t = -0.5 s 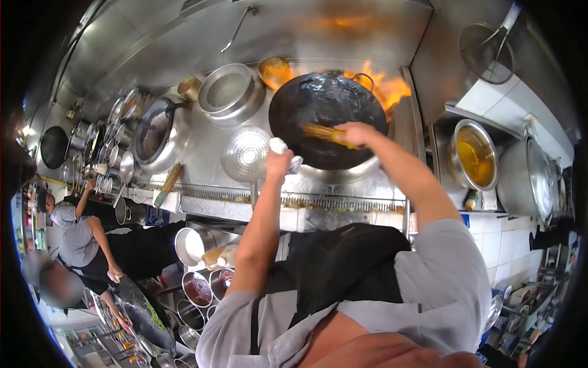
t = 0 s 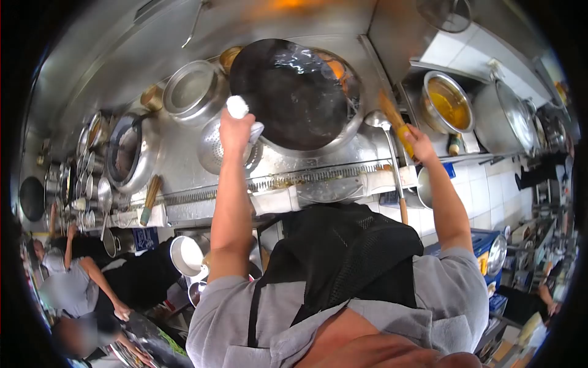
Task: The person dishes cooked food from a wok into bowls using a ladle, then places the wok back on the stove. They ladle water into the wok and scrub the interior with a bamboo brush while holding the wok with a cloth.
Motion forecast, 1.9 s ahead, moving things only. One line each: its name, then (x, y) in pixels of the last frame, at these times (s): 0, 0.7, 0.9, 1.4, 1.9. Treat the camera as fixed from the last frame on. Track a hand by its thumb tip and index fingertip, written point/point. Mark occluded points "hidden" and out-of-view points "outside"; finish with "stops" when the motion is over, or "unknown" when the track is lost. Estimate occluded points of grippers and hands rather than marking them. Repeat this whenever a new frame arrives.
large black wok: (288, 95) (316, 84) (297, 86) stops
bamboo brush with yellow handle: (398, 124) (359, 131) (368, 131) (354, 170) (354, 170)
white cloth: (243, 115) (288, 139) (250, 128) (288, 149) (274, 196)
left hand: (250, 115)/(236, 111) (294, 144)/(282, 115) (261, 136)/(245, 122) (295, 142)/(289, 147) (279, 206)/(273, 190)
right hand: (404, 134)/(407, 126) (376, 135)/(372, 132) (388, 130)/(384, 126) (382, 199)/(375, 197) (366, 201)/(365, 200)

